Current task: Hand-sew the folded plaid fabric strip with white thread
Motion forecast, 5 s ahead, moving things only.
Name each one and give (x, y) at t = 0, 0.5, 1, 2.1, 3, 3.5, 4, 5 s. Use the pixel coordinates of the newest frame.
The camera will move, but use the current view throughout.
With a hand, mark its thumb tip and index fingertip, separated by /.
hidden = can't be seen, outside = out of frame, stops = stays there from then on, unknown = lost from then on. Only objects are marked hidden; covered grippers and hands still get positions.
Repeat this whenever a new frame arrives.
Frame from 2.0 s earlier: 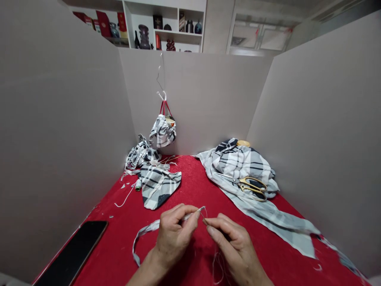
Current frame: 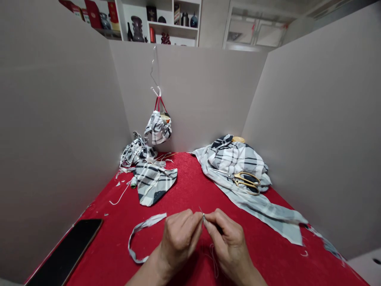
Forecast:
folded plaid fabric strip: (152, 220) (152, 222) (151, 223) (151, 223) (152, 224) (138, 230) (143, 228) (148, 226)
sewing needle with white thread: (202, 213) (201, 207) (199, 208) (200, 208) (206, 213) (220, 220) (236, 228) (210, 207)
left hand: (198, 219)/(204, 220) (201, 221)/(206, 221) (199, 216)/(204, 220) (200, 214)/(205, 222) (209, 229)/(211, 238) (185, 204)/(184, 211) (192, 206)/(191, 212) (193, 208)/(194, 215)
right hand: (207, 221)/(199, 222) (208, 216)/(209, 206) (210, 219)/(205, 226) (209, 215)/(204, 217) (204, 199)/(210, 207) unknown

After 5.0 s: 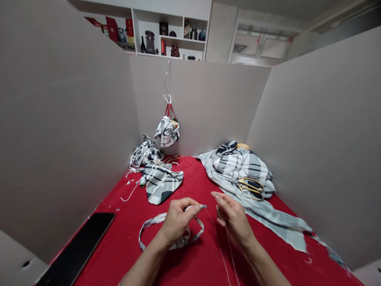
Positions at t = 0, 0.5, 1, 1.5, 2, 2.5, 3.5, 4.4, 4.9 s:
sewing needle with white thread: (217, 205) (212, 213) (212, 215) (212, 214) (219, 202) (217, 200) (215, 217) (204, 219) (205, 219)
left hand: (201, 205)/(202, 212) (203, 208)/(203, 213) (201, 209)/(201, 213) (200, 209)/(201, 213) (201, 210)/(202, 214) (203, 216)/(203, 220) (202, 214)/(204, 218) stops
right hand: (215, 196)/(211, 196) (209, 206)/(209, 213) (211, 209)/(209, 210) (207, 209)/(210, 213) (222, 201)/(217, 195) (217, 199)/(219, 207) (215, 223)/(216, 234) (208, 226)/(201, 216) (210, 226)/(202, 217)

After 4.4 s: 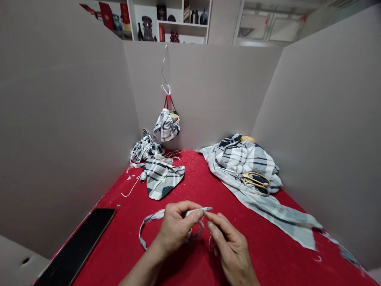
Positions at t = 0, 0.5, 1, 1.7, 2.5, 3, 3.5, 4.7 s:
sewing needle with white thread: (205, 217) (206, 218) (207, 218) (207, 219) (210, 217) (208, 205) (204, 205) (199, 206)
left hand: (202, 210)/(206, 213) (202, 211)/(206, 214) (202, 212)/(206, 214) (202, 214)/(209, 217) (208, 218)/(212, 223) (209, 220)/(215, 223) (205, 215)/(209, 219) (203, 212)/(203, 219)
right hand: (210, 225)/(203, 215) (212, 225)/(204, 215) (213, 225)/(205, 215) (214, 228)/(204, 215) (214, 221)/(209, 223) (214, 217)/(213, 204) (205, 219)/(199, 210) (212, 209)/(209, 218)

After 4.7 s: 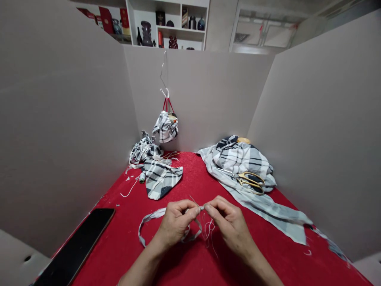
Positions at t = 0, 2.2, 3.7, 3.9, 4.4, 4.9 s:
folded plaid fabric strip: (160, 213) (150, 217) (156, 214) stops
sewing needle with white thread: (196, 203) (292, 194) (219, 184) (221, 186) (213, 211) (216, 216)
left hand: (199, 208)/(200, 215) (195, 205)/(193, 212) (198, 212)/(198, 215) (198, 211)/(198, 215) (199, 211)/(197, 216) (202, 212)/(202, 213)
right hand: (208, 205)/(205, 213) (290, 178)/(299, 179) (217, 183)/(221, 186) (215, 189)/(216, 186) (209, 205)/(211, 216) (215, 213)/(212, 218)

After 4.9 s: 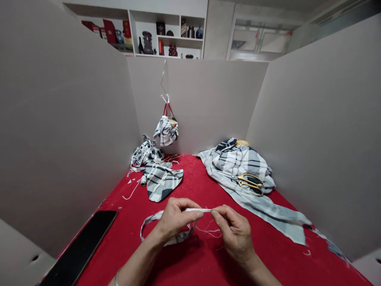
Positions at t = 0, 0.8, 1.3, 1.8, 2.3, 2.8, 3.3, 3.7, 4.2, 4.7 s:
folded plaid fabric strip: (159, 215) (157, 214) (154, 215) (152, 217) (151, 217) (155, 216) stops
sewing needle with white thread: (215, 216) (220, 187) (217, 189) (226, 182) (234, 176) (214, 193) (208, 194) (203, 213) (191, 208) (192, 210)
left hand: (202, 212)/(202, 213) (196, 209)/(196, 214) (193, 209)/(192, 215) (192, 210)/(193, 214) (194, 207)/(192, 210) (194, 211)/(193, 215) (193, 207)/(191, 211) (191, 205)/(193, 206) stops
right hand: (214, 213)/(212, 218) (221, 191)/(219, 190) (217, 189)/(218, 189) unknown

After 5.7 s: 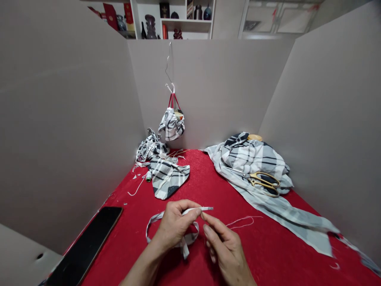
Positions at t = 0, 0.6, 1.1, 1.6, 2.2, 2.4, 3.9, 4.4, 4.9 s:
sewing needle with white thread: (202, 215) (202, 216) (205, 215) (208, 207) (202, 202) (202, 204) (208, 207) (271, 186) hidden
left hand: (201, 208)/(204, 213) (202, 212)/(206, 216) (203, 214)/(206, 220) (207, 217)/(212, 222) (203, 211)/(204, 216) (202, 212)/(203, 218) (209, 219)/(210, 229) (197, 205)/(195, 212) (196, 205)/(196, 212)
right hand: (206, 227)/(198, 214) (208, 227)/(203, 208) (210, 222)/(204, 216) (212, 218)/(213, 203) (205, 217)/(203, 213) (212, 206)/(213, 214) (207, 198)/(212, 206) (270, 172)/(282, 179) unknown

